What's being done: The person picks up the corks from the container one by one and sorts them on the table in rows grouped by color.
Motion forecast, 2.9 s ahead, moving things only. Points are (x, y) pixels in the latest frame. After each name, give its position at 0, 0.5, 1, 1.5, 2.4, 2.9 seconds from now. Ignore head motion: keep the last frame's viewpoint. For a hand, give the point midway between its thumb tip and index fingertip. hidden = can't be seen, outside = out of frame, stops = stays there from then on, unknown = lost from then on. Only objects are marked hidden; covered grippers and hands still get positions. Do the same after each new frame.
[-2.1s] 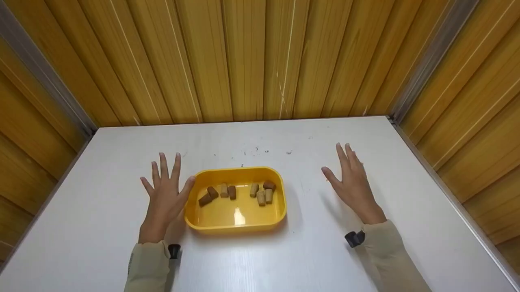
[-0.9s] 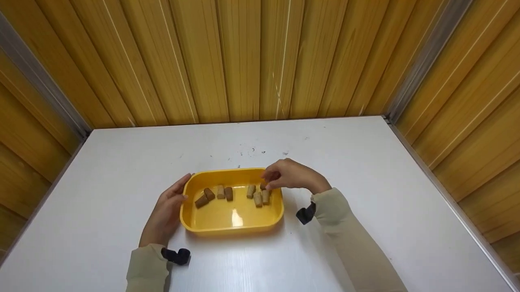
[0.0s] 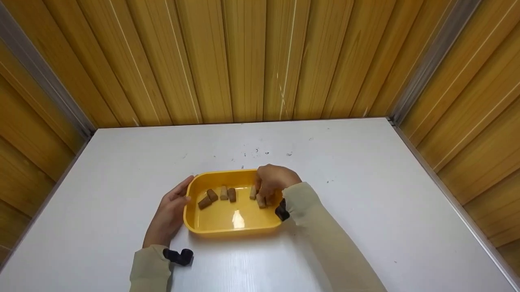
light tan cork: (262, 201) (254, 205) (250, 209) (249, 201) (264, 178) (278, 167)
right hand: (263, 201) (258, 207) (253, 211) (251, 203) (267, 183) (283, 172)

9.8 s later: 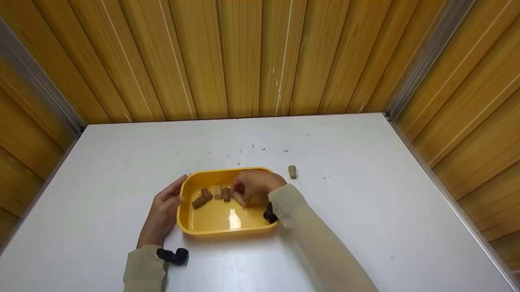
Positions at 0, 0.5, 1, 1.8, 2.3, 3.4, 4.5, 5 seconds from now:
light tan cork: (238, 198) (237, 198) (238, 192) (244, 180) (257, 171) (292, 164) (306, 169) (305, 171)
right hand: (242, 203) (242, 201) (241, 194) (247, 183) (261, 174) (296, 166) (310, 170) (309, 172)

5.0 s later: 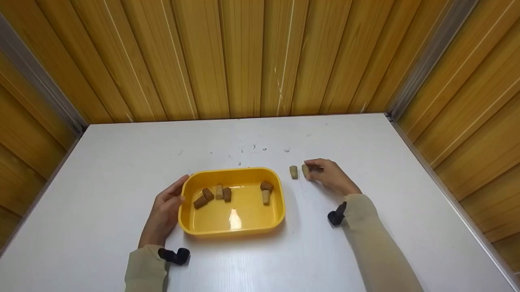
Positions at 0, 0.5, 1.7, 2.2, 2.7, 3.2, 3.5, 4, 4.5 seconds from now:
right hand: (310, 172) (310, 173) (310, 169) (305, 162) (290, 159) (268, 162) (254, 170) (240, 180) (231, 186)

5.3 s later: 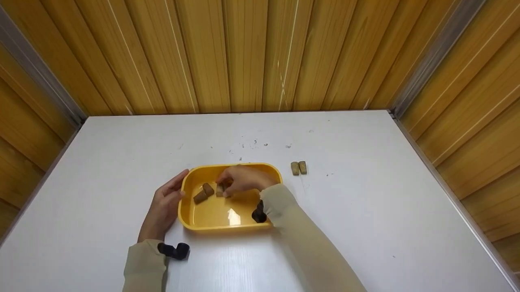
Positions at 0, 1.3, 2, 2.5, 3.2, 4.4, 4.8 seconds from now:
light tan cork: (219, 191) (221, 198) (222, 196) (229, 187) (243, 172) (297, 158) (309, 162)
right hand: (225, 195) (224, 203) (224, 199) (228, 189) (242, 177) (299, 162) (312, 165)

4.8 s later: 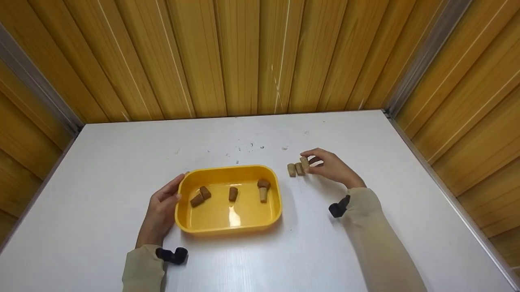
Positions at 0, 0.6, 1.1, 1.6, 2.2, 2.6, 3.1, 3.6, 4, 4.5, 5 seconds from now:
right hand: (308, 166) (314, 169) (312, 170) (312, 169) (312, 169) (312, 169) (315, 162) (301, 164) (284, 171) (269, 186) (263, 192)

